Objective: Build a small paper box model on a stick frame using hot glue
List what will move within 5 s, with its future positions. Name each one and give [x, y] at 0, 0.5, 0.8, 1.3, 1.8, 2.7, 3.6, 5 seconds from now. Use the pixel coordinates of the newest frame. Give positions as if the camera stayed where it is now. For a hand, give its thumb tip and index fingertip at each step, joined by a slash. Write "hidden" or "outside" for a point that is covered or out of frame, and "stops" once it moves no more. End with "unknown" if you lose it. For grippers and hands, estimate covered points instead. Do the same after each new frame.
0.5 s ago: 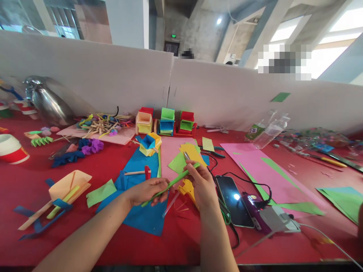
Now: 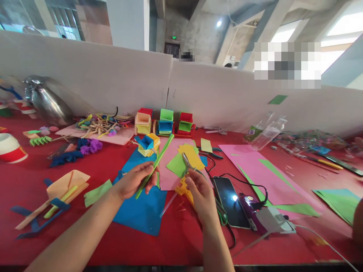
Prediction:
rolled green paper stick: [155, 166] [165, 185] [169, 175] [176, 208] [176, 222] [141, 226] [137, 226] [163, 206]
stick frame with red and blue ends: [121, 175] [121, 175] [132, 173] [125, 197] [126, 202] [138, 206] [138, 207] [119, 211]
left hand: [158, 170]/[159, 176] [121, 182]/[124, 172] [124, 182]/[122, 174] [107, 206]/[104, 211] [108, 217]/[107, 220] [116, 224]/[116, 222] [115, 227]/[116, 225] [153, 225]/[158, 207]
right hand: [188, 176]/[189, 170] [195, 185]/[195, 184] [192, 176]/[192, 176] [205, 211]/[205, 207] [203, 235]/[202, 230] [167, 232]/[163, 227] [156, 230]/[154, 228] [172, 207]/[170, 207]

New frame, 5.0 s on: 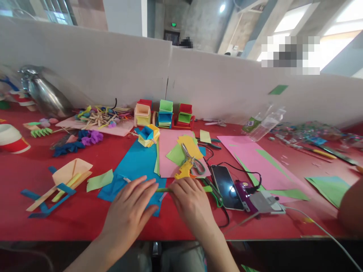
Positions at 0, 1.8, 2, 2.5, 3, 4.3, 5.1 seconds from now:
rolled green paper stick: [163, 190] [166, 158] [164, 166] [158, 161] [167, 151] [155, 158] [152, 160]
gray-green handled scissors: [191, 160] [241, 128] [198, 171] [183, 193] [185, 195] [171, 184] [167, 181]
left hand: [155, 205]/[159, 189] [166, 160]/[163, 162] [165, 165]/[163, 169] [160, 162]/[157, 164] [162, 155]/[159, 158] [160, 158]/[155, 164] [158, 157]/[151, 163]
right hand: [172, 190]/[171, 191] [233, 146]/[231, 142] [197, 187]/[193, 174] [187, 224]/[183, 192] [184, 215]/[182, 187] [168, 187]/[167, 184] [159, 181]/[161, 182]

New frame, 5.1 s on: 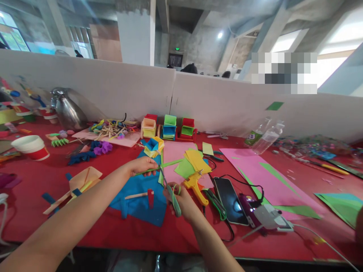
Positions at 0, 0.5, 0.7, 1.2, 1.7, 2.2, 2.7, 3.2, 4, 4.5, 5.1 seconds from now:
rolled green paper stick: [156, 169] [145, 163] [143, 167] [145, 184] [170, 220] [175, 197] [136, 221] [139, 218] [138, 224] [140, 218] [145, 203]
stick frame with red and blue ends: [137, 196] [137, 196] [137, 196] [137, 196] [137, 196] [137, 196] [141, 201] [143, 203] [144, 205] [145, 200] [146, 188]
left hand: [161, 167]/[155, 173] [154, 158]/[155, 162] [155, 157]/[158, 160] [156, 171]/[158, 175] [169, 215]/[171, 201] [122, 219]/[117, 206] [121, 217]/[122, 218] [122, 219]/[124, 220] [122, 221]/[124, 220] [123, 220]/[126, 218] [129, 209]/[129, 200]
right hand: [163, 189]/[165, 191] [167, 191]/[171, 189] [171, 194]/[175, 191] [208, 186]/[204, 170] [172, 222]/[167, 218] [187, 199]/[187, 199] [158, 217]/[156, 218] [158, 220]/[154, 222] [152, 230]/[153, 229] [155, 220]/[156, 225] [160, 205]/[161, 200]

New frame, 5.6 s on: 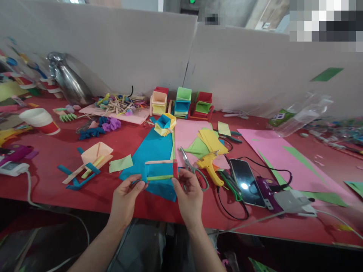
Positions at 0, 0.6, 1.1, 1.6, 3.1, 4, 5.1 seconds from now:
rolled green paper stick: [159, 178] [160, 177] [162, 175] [161, 174] [157, 179] [156, 182] [160, 170]
stick frame with red and blue ends: [159, 162] [159, 162] [159, 161] [160, 160] [157, 173] [157, 174] [166, 172]
yellow hot glue gun: [209, 165] [209, 165] [209, 165] [209, 165] [207, 163] hidden [196, 201]
left hand: [143, 181]/[140, 176] [142, 181]/[142, 178] [143, 181]/[143, 177] [145, 177]/[144, 172] [145, 188]/[142, 181] [140, 182]/[143, 183] [160, 192]/[160, 186]
right hand: [176, 179]/[179, 172] [177, 176]/[178, 172] [179, 174]/[179, 170] [179, 174]/[179, 170] [211, 172]/[213, 165] unknown

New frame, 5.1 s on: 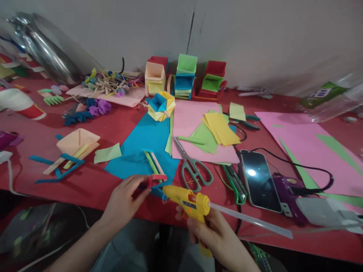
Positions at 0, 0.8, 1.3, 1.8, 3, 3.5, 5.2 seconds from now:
rolled green paper stick: [151, 162] [141, 166] [141, 167] [140, 167] [136, 178] [135, 170] [130, 190]
stick frame with red and blue ends: [158, 165] [152, 167] [152, 166] [151, 167] [134, 167] [132, 163] [142, 174]
yellow hot glue gun: [189, 206] [172, 203] [166, 208] [164, 209] [173, 217] [149, 201] [191, 191]
left hand: [149, 188]/[150, 181] [143, 188]/[144, 185] [143, 189]/[146, 184] [143, 189]/[146, 184] [125, 172]/[121, 165] [128, 173]/[123, 170] [124, 178]/[129, 180]
right hand: [186, 216]/[178, 208] [167, 213]/[163, 213] [165, 217]/[165, 223] [166, 218]/[168, 226] [169, 229]/[164, 224] [149, 210]/[146, 215] [184, 201]/[179, 197]

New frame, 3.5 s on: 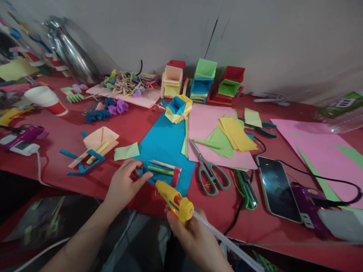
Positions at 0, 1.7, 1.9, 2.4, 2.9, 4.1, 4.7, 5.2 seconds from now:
rolled green paper stick: [160, 171] [159, 190] [159, 190] [135, 158] [141, 163] stops
stick frame with red and blue ends: [162, 165] [171, 176] [172, 177] [172, 178] [172, 179] [179, 220] [176, 229] [178, 228]
yellow hot glue gun: [176, 202] [234, 198] [227, 187] [243, 204] [251, 218] [186, 206] [187, 214] [186, 215]
left hand: [149, 173]/[144, 170] [145, 178]/[149, 180] [144, 174]/[152, 173] [125, 166]/[127, 160] [152, 181]/[150, 180] [160, 185]/[164, 180] stops
right hand: [171, 211]/[168, 216] [219, 206]/[208, 201] [216, 194]/[205, 191] [228, 212]/[213, 204] [233, 213]/[216, 206] [186, 217]/[185, 221] [186, 222]/[186, 228] [186, 226]/[187, 231]

